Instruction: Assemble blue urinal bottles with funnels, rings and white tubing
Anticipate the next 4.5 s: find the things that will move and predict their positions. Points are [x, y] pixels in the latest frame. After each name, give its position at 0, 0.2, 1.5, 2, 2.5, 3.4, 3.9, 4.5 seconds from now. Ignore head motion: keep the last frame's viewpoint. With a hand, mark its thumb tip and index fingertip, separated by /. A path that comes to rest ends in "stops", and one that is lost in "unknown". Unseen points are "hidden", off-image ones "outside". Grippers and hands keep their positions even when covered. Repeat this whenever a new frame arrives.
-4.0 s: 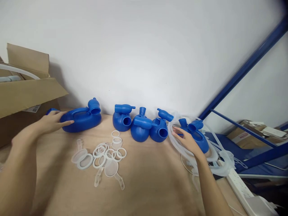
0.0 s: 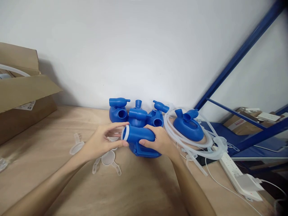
blue urinal bottle: [145, 151] [145, 151] [145, 151] [145, 151] [145, 151] [138, 143] [135, 144] [142, 146]
blue funnel with handle: [140, 136] [140, 139] [176, 140] [176, 143] [166, 143] [168, 141] stops
white plastic ring: [126, 133] [126, 137] [167, 135] [165, 137] hidden hidden hidden hidden
white plastic ring: hidden hidden [112, 135] [128, 125] [118, 127] [117, 131] [118, 134] [121, 133]
left hand: [130, 143]/[129, 124] [130, 148]/[130, 127] [114, 139]/[111, 140] [130, 126]/[125, 125] [121, 132]/[112, 132] [118, 138]/[123, 126] [120, 140]/[128, 129] [130, 149]/[135, 138]
right hand: [137, 140]/[143, 135] [137, 140]/[143, 139] [174, 143]/[173, 137] [169, 141]/[175, 139] [161, 145]/[164, 130] [136, 141]/[137, 131] [137, 139]/[137, 133] [140, 142]/[140, 137]

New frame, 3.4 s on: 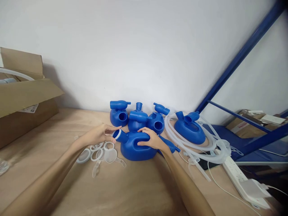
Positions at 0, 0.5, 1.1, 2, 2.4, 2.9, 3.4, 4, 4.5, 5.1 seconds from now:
blue urinal bottle: [138, 147] [136, 148] [142, 150] [144, 153] [141, 152] [143, 154] stops
white plastic ring: [117, 134] [118, 137] [122, 136] [126, 134] [127, 134] hidden hidden hidden hidden [127, 135]
white corrugated tube with cap: [189, 146] [189, 146] [189, 146] [174, 122] [186, 103] [180, 107] [173, 109] [171, 107] [171, 103] [165, 109]
left hand: [118, 141]/[123, 128] [120, 144]/[128, 132] [130, 153]/[135, 141] [131, 136]/[130, 137] [131, 136]/[130, 138] [134, 132]/[135, 120] [133, 136]/[140, 130] [129, 138]/[139, 133] [126, 132]/[136, 128] [117, 128]/[113, 132]
right hand: [136, 144]/[137, 134] [137, 142]/[138, 136] [140, 145]/[140, 140] [171, 109]/[174, 108] [180, 96]/[187, 96] [151, 123]/[154, 118] [136, 133]/[134, 133] [133, 137]/[130, 131] [132, 134]/[133, 122] [139, 145]/[137, 135]

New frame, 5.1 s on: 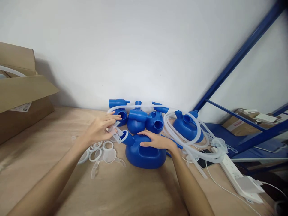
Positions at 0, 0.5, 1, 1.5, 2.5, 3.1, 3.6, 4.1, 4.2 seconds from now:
blue urinal bottle: [145, 152] [146, 153] [147, 151] [148, 154] [150, 156] [151, 155] [155, 159] [159, 157] [159, 157]
white corrugated tube with cap: [166, 108] [163, 107] [161, 105] [163, 106] [161, 107] [159, 104] [153, 105] [154, 105] [160, 104]
left hand: [117, 128]/[113, 132] [136, 131]/[130, 130] [138, 131]/[130, 135] [137, 143]/[138, 129] [134, 135]/[132, 137] [118, 137]/[125, 127] [115, 117]/[114, 114] [116, 120]/[115, 116] [114, 119]/[115, 115]
right hand: [139, 144]/[136, 134] [138, 143]/[137, 135] [137, 142]/[138, 136] [137, 142]/[138, 134] [136, 138]/[133, 136] [137, 138]/[135, 134] [142, 138]/[139, 132] [190, 127]/[192, 126] [197, 122]/[198, 121]

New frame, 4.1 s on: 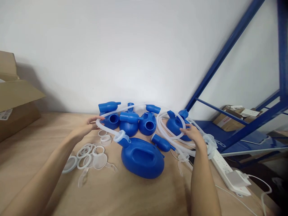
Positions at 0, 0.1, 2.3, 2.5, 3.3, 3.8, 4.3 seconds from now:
blue funnel with handle: [162, 143] [162, 143] [162, 143] [162, 143] [161, 134] [161, 131] [192, 116]
white plastic ring: [153, 138] [153, 138] [153, 138] [154, 136] [161, 129] [165, 124] hidden
white corrugated tube with cap: [144, 106] [149, 105] [193, 112] [196, 103] [191, 102] [171, 99] [156, 76]
left hand: [105, 123]/[105, 119] [103, 122]/[105, 118] [159, 173]/[165, 170] [150, 160]/[158, 156] [161, 158]/[163, 159] [155, 144]/[154, 146] [143, 129]/[138, 129]
right hand: [181, 125]/[183, 124] [186, 120]/[188, 119] unknown

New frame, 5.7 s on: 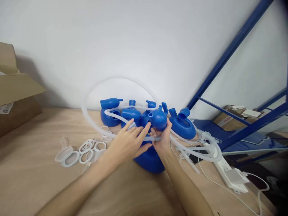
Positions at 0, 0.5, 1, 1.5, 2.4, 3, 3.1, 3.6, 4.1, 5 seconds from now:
blue funnel with handle: [158, 119] [161, 120] [158, 123] [158, 129] [160, 119] [161, 125] [163, 126] [164, 123] [161, 124] [157, 123]
white plastic ring: hidden [179, 119] [177, 122] [177, 127] [179, 114] [182, 120] [184, 119] [185, 117] [181, 118] [176, 117]
white corrugated tube with cap: [122, 79] [91, 73] [84, 72] [95, 77] [105, 74] [129, 91] [129, 94] [129, 97] [130, 97] [128, 99]
left hand: [150, 142]/[152, 123] [134, 130]/[133, 121] [129, 129]/[126, 129] [128, 133]/[127, 135] [131, 124]/[135, 119] [135, 130]/[132, 134] [139, 131]/[135, 137] [137, 126]/[141, 127] [137, 123]/[140, 123] [135, 136]/[140, 131]
right hand: [167, 117]/[158, 128] [173, 114]/[169, 114] [168, 123]/[168, 116] [167, 129]/[171, 119] [173, 111]/[167, 112] [170, 122]/[172, 113] [173, 123]/[174, 115] [176, 121]/[173, 112] [170, 121]/[169, 112] [165, 118]/[164, 113]

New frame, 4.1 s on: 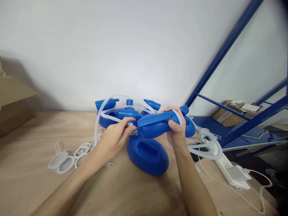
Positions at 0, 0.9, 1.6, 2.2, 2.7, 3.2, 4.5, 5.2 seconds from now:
blue funnel with handle: [158, 124] [154, 123] [159, 125] [165, 131] [174, 110] [169, 115] [160, 124] [158, 129]
white plastic ring: [178, 117] [173, 116] [181, 118] [189, 124] [192, 120] [194, 116] [184, 126] [184, 131]
white corrugated tube with cap: [124, 97] [122, 99] [123, 95] [125, 95] [123, 82] [124, 85] [120, 84] [111, 69]
left hand: [133, 125]/[137, 123] [131, 138]/[136, 132] [136, 136]/[133, 137] [141, 138]/[139, 142] [136, 125]/[138, 125] [130, 119]/[136, 125] [137, 124]/[134, 139] [135, 124]/[133, 143]
right hand: [167, 120]/[167, 111] [162, 118]/[161, 112] [171, 121]/[170, 112] [177, 132]/[174, 117] [187, 110]/[182, 108] [183, 116]/[182, 107] [171, 131]/[171, 117] [171, 141]/[174, 126]

